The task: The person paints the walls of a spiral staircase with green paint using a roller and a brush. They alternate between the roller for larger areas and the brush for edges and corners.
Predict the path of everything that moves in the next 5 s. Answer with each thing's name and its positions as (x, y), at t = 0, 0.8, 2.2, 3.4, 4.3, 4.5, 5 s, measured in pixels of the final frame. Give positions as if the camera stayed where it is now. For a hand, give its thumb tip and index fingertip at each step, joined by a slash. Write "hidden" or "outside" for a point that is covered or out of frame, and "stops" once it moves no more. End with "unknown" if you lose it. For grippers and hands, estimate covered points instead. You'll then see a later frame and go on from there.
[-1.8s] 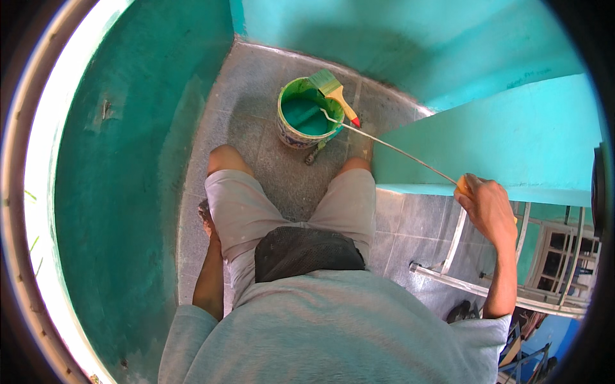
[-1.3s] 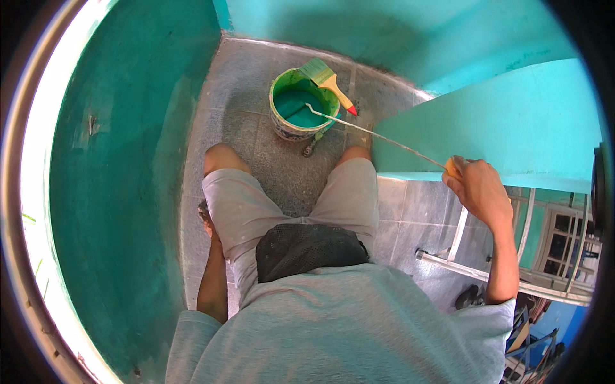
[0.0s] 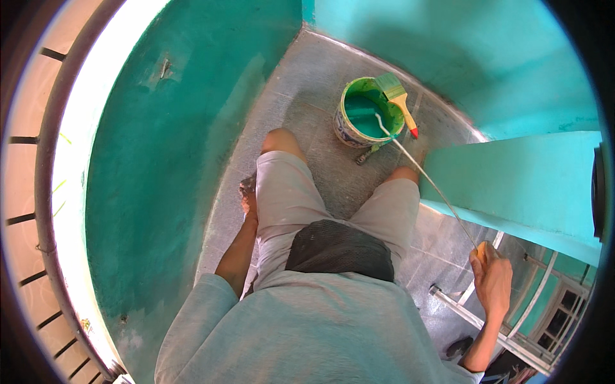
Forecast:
long paint roller with orange handle: (432, 184) (434, 197) (376, 163) (311, 142) (345, 66) (354, 65) (359, 69)
right hand: (478, 259)/(486, 255) (477, 278)/(484, 273) (424, 255)/(431, 253) (389, 106)/(383, 102) (440, 57)/(434, 48) (439, 61)/(435, 54) (458, 81)/(457, 73)

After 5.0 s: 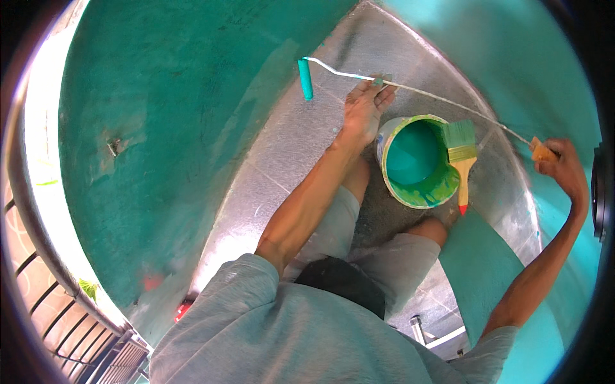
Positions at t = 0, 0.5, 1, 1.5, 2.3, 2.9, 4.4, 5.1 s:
long paint roller with orange handle: (428, 94) (369, 204) (360, 211) (342, 207) (338, 197) (344, 181) (353, 227) (374, 178)
left hand: (377, 81)/(382, 76) (341, 141)/(349, 133) (332, 144)/(335, 126) (252, 183)/(247, 167) (244, 177)/(239, 165) (243, 178)/(237, 165) (336, 161)/(347, 160) (341, 126)/(348, 124)
right hand: (541, 168)/(544, 152) (397, 315)/(407, 297) (375, 293)/(387, 275) (363, 282)/(377, 263) (356, 273)/(368, 253) (356, 258)/(365, 238) (389, 298)/(386, 289) (434, 312)/(460, 271)

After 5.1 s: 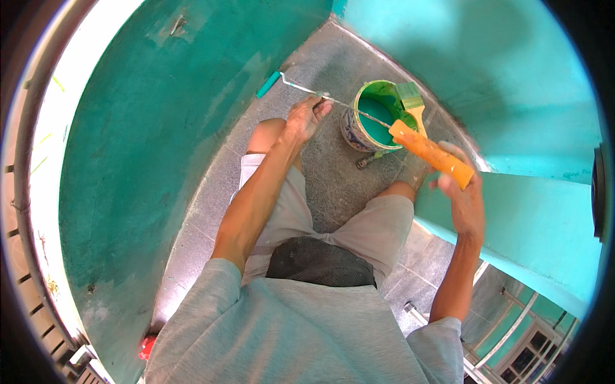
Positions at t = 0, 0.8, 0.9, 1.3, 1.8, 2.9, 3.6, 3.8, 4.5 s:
long paint roller with orange handle: (354, 109) (374, 71) (368, 70) (377, 77) (383, 70) (427, 72) (394, 105) (356, 131) (328, 112)
left hand: (318, 95)/(323, 96) (327, 67)/(332, 68) (323, 65)/(326, 67) (328, 73)/(331, 75) (335, 64)/(338, 65) (375, 49)/(379, 53) (347, 95)/(350, 97) (306, 120)/(310, 123) (285, 106)/(288, 108)
right hand: (442, 175)/(443, 145) (515, 112)/(497, 94) (510, 108)/(490, 91) (514, 124)/(496, 107) (504, 111)/(490, 96) (534, 173)/(531, 150) (530, 204)/(522, 180) (465, 202)/(475, 176) (454, 150)/(450, 131)

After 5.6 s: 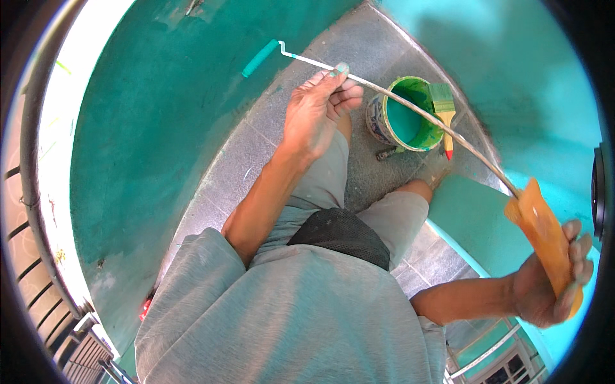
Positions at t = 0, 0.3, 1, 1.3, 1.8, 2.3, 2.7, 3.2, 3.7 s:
long paint roller with orange handle: (418, 110) (395, 108) (383, 112) (340, 143) (345, 161) (330, 142) (313, 152) (308, 158) (339, 159)
left hand: (338, 74)/(343, 76) (332, 77)/(336, 80) (334, 94)/(336, 96) (291, 122)/(295, 123) (296, 114)/(302, 117) (296, 111)/(300, 114) (285, 126)/(289, 128) (276, 126)/(282, 126) (307, 126)/(313, 129)
right hand: (564, 305)/(571, 264) (542, 239)/(544, 199) (513, 192)/(511, 176) (466, 215)/(466, 197) (470, 314)/(482, 282) (463, 253)/(468, 235) (416, 233)/(421, 219) (433, 270)/(438, 239) (481, 282)/(483, 259)

